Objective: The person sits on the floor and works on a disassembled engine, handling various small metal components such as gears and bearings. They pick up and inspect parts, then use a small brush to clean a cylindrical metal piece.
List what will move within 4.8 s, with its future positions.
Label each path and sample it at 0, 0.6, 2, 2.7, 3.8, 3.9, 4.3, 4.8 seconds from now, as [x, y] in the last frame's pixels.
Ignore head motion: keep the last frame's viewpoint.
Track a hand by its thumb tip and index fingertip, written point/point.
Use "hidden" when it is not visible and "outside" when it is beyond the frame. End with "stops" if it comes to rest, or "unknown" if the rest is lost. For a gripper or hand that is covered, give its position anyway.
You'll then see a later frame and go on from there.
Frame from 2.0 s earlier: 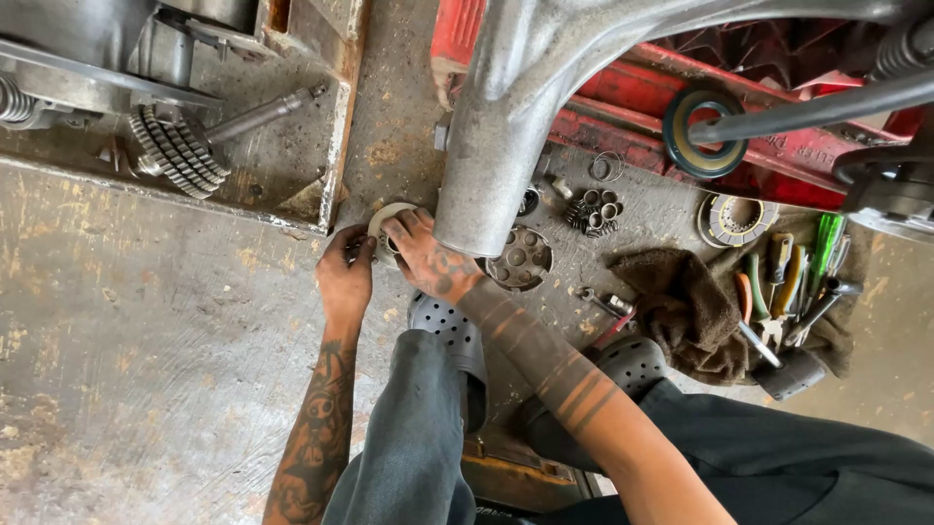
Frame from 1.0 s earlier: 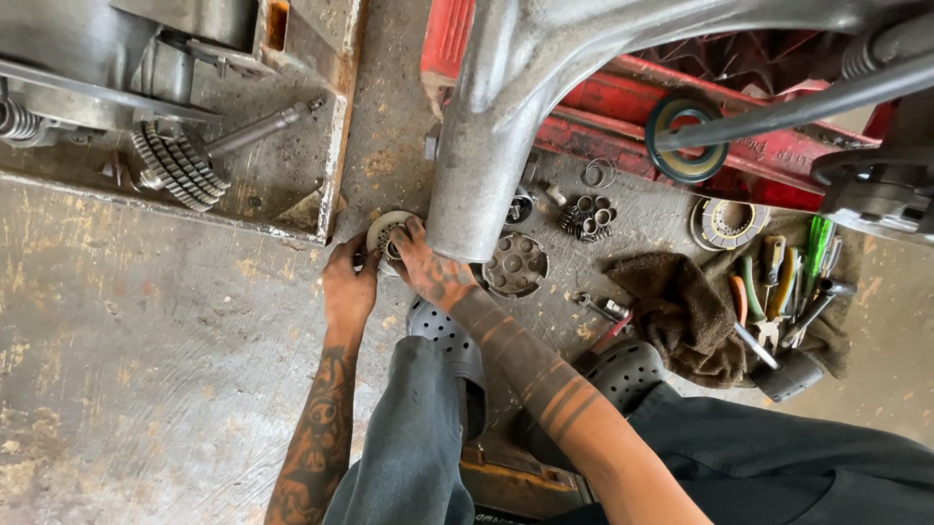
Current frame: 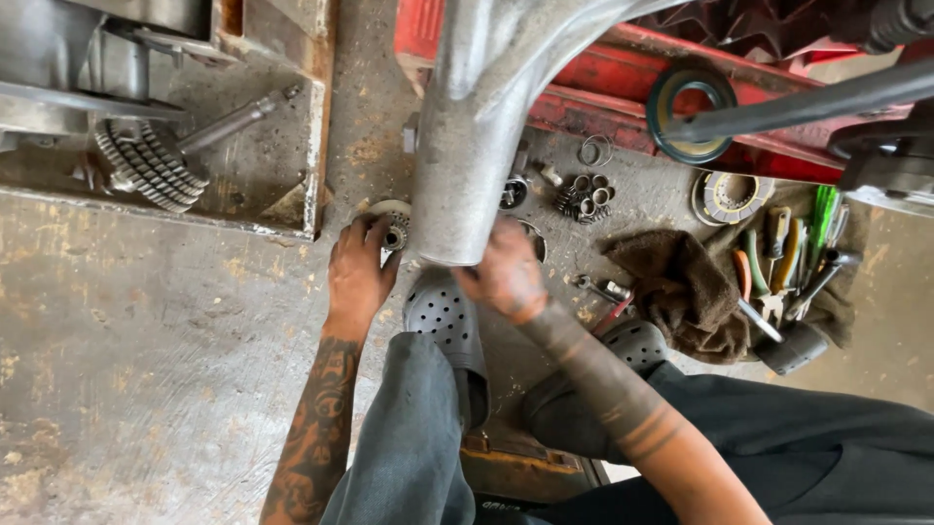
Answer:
round steel disc with centre gear: [390, 232] hidden [393, 214] [385, 209] hidden hidden hidden hidden
left hand: [401, 257]/[389, 222] [395, 253]/[385, 224] [398, 259]/[412, 228] [415, 252]/[423, 225] [402, 258]/[407, 225] [402, 265]/[414, 220] [397, 250]/[385, 229] [398, 245]/[386, 234]
right hand: [445, 259]/[458, 232] [477, 210]/[537, 136] [525, 227]/[579, 166] [536, 220]/[583, 166] [547, 220]/[581, 174] stops

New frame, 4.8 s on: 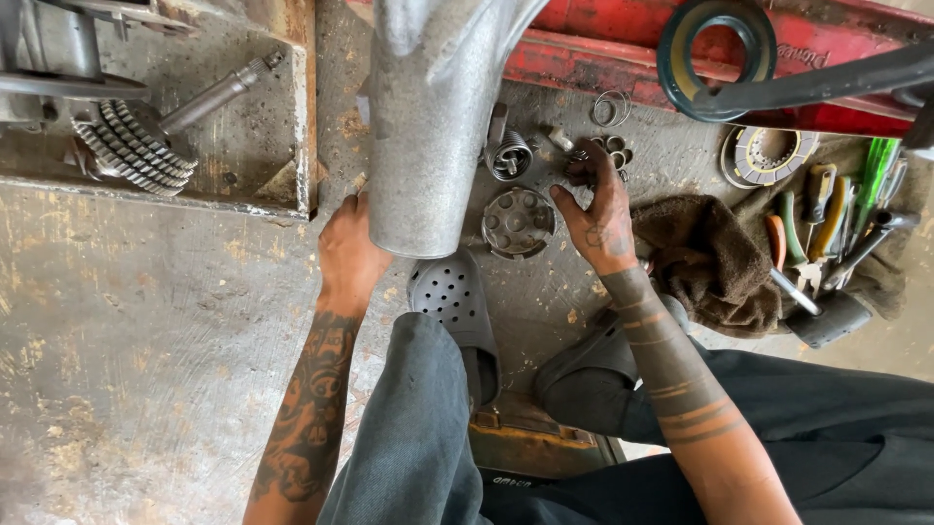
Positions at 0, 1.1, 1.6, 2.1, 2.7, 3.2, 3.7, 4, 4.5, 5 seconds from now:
round steel disc with centre gear: hidden hidden [374, 226] [388, 245] [435, 274] [372, 262] [315, 251] [334, 252] [329, 258] [354, 246]
perforated hub plate with brass bushing: hidden hidden hidden hidden [465, 274] [471, 271] [477, 268] [441, 272] [381, 222] [382, 217]
left hand: [390, 225]/[378, 214] [388, 235]/[381, 208] [386, 243]/[370, 215] [399, 258]/[383, 223] [448, 289]/[415, 213] [390, 264]/[388, 244] [298, 250]/[312, 231] [305, 237]/[329, 236] [311, 242]/[327, 243] [367, 242]/[342, 234]
right hand: [549, 191]/[578, 140] [551, 191]/[580, 138] [495, 235]/[511, 208] [449, 220]/[435, 212] [472, 200]/[431, 221] [419, 252]/[422, 201] [481, 226]/[460, 223] [450, 213]/[432, 210] [409, 202]/[404, 194] [402, 223]/[404, 203]

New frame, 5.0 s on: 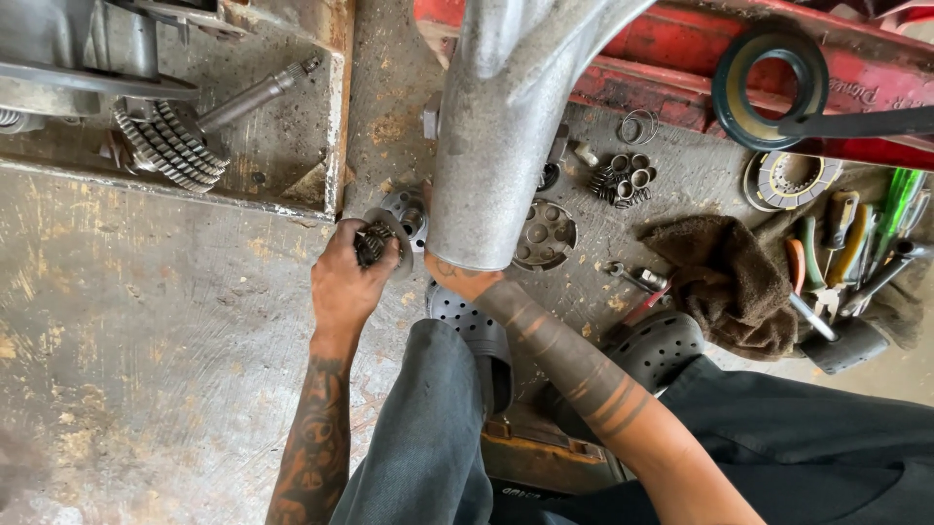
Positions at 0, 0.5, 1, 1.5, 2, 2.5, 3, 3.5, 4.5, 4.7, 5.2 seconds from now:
round steel disc with centre gear: [379, 244] [399, 220] hidden hidden hidden hidden [397, 225] [400, 230] [400, 235] [395, 241] [420, 255]
perforated hub plate with brass bushing: [407, 216] hidden hidden hidden hidden hidden hidden hidden [361, 250] [362, 241] [391, 263]
left hand: [392, 240]/[368, 232] [429, 250]/[407, 208] [425, 246]/[399, 196] [422, 247]/[405, 194] [425, 242]/[405, 208] [430, 246]/[401, 206] [410, 253]/[369, 210] [412, 259]/[373, 214] [343, 236]/[354, 211] [344, 245]/[371, 199] [420, 294]/[382, 211]
right hand: [428, 222]/[429, 204] [446, 249]/[450, 218] [450, 245]/[484, 195] [462, 239]/[476, 196] [467, 239]/[476, 196] [464, 243]/[469, 212] [393, 246]/[390, 217] [388, 251]/[391, 225] [396, 256]/[408, 218] [395, 248]/[412, 224] [433, 254]/[431, 215]

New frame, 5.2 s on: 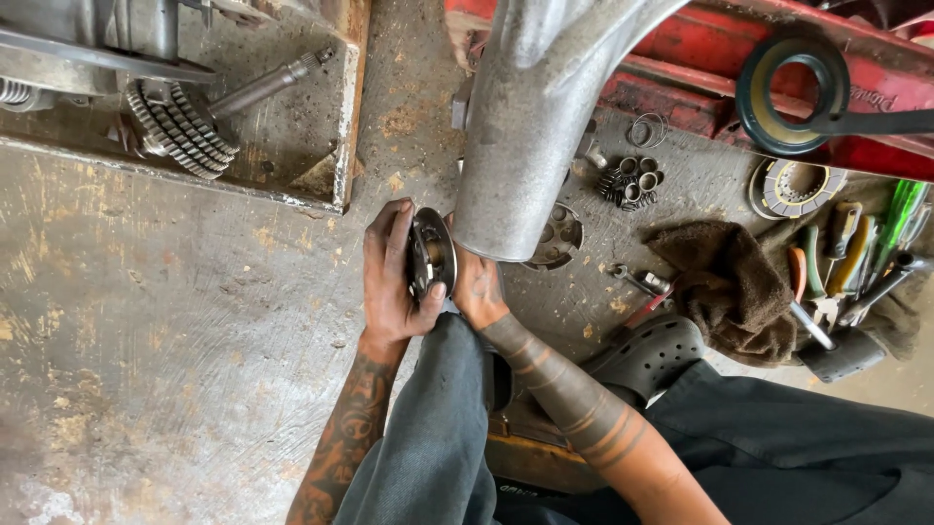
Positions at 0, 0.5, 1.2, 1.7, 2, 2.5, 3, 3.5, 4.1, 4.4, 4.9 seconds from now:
round steel disc with centre gear: [438, 252] [443, 251] [452, 256] [468, 224] [479, 223] [441, 231] [421, 222] [419, 228] stops
perforated hub plate with brass bushing: [419, 257] [418, 249] [438, 257] [377, 241] [410, 234] [409, 221] hidden hidden hidden hidden hidden
round metal clutch basket with holes: [556, 236] [556, 236] [556, 236] [556, 236] [556, 236] [556, 236] [556, 236] [556, 236] [556, 236] [558, 264] [627, 362]
left hand: [447, 288]/[412, 205] [439, 281]/[408, 198] [469, 283]/[433, 197] [358, 255]/[360, 180] [382, 237]/[397, 196] [403, 207]/[412, 198] [405, 233]/[399, 219] [410, 242]/[395, 221] [397, 254]/[401, 230] [234, 409]/[220, 374] outside
right hand: [450, 251]/[450, 213] [460, 253]/[457, 218] [455, 242]/[451, 209] [456, 242]/[457, 210] [453, 233]/[457, 198] [437, 250]/[451, 212] [432, 235]/[421, 224] [431, 253]/[428, 238] [551, 297]/[578, 214] [534, 286]/[574, 209] [603, 357]/[634, 275]

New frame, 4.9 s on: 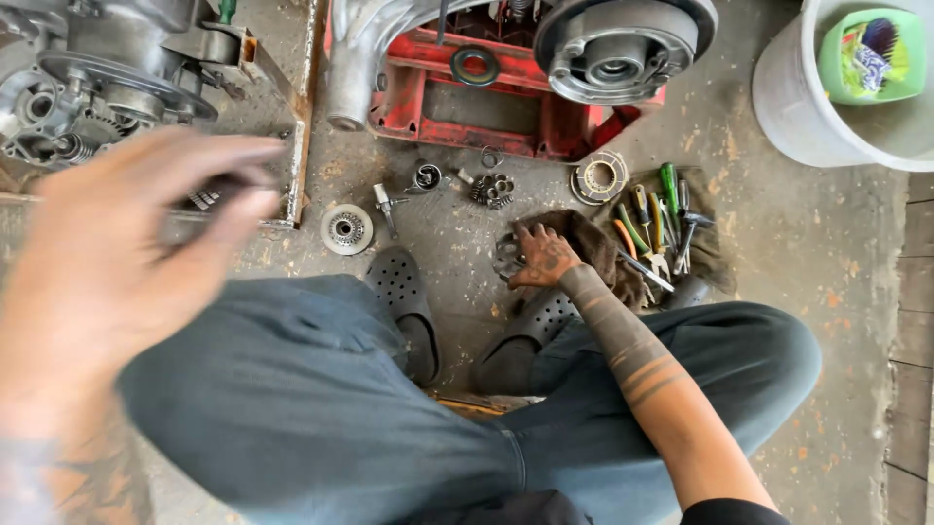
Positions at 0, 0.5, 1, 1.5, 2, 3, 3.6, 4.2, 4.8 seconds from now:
round metal clutch basket with holes: [514, 257] [479, 242] [459, 214] [450, 223] stops
small cylindrical metal cup: hidden hidden hidden hidden hidden [510, 180] [472, 165] [497, 145] [452, 171]
small red-handled brush: [545, 253] [545, 253] [545, 253] [545, 253] [545, 253] [545, 253] [518, 276] [552, 181] [547, 181]
left hand: [265, 197]/[277, 141] [447, 213]/[445, 191] [447, 215]/[443, 197] [445, 222]/[440, 200] [446, 233]/[441, 209] [502, 195]/[507, 172] [488, 166]/[481, 165] [502, 155]/[505, 135] [453, 190]/[444, 156]
right hand: [511, 284]/[516, 220] [484, 269]/[475, 210] [458, 234]/[461, 190] [524, 190]/[523, 177] [516, 186]/[520, 175] [516, 174]/[510, 177] [532, 264]/[536, 267] [571, 196]/[568, 173] [553, 201]/[540, 186]

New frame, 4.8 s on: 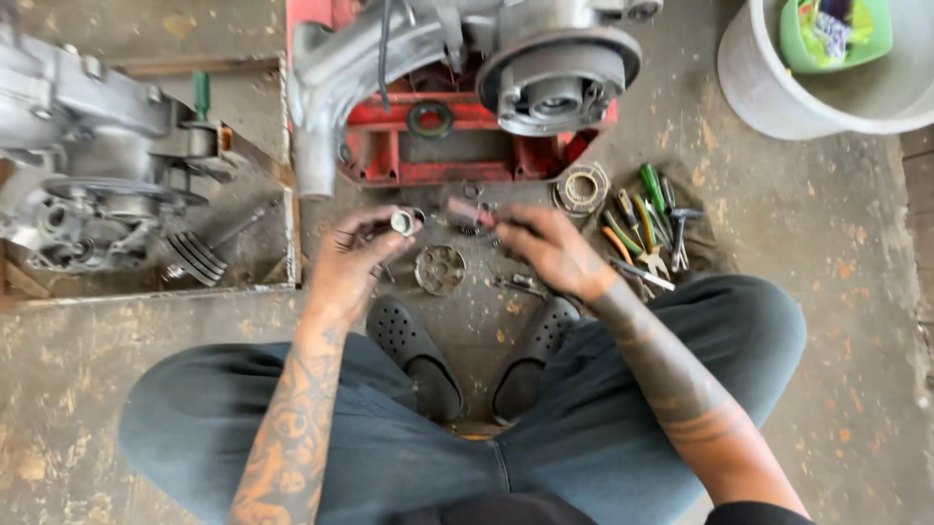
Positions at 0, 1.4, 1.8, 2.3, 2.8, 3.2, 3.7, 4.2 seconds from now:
small cylindrical metal cup: [401, 222] [443, 245] [443, 241] [423, 228] [437, 226] [441, 232] [447, 234] [450, 242]
small red-handled brush: [482, 217] [494, 245] [498, 277] [478, 246] [481, 251] [493, 244] [505, 276] [494, 250]
left hand: [403, 239]/[393, 209] [442, 243]/[447, 241] [453, 252]/[446, 231] [413, 228]/[420, 219] [447, 240]/[439, 212] [433, 235]/[436, 218] [450, 243]/[443, 219] [448, 250]/[444, 225]
right hand: [500, 233]/[489, 221] [518, 254]/[505, 244] [501, 268]/[497, 294] [488, 261]/[483, 245] [500, 260]/[490, 255] [514, 254]/[506, 237] [517, 268]/[502, 278] [514, 262]/[503, 244]

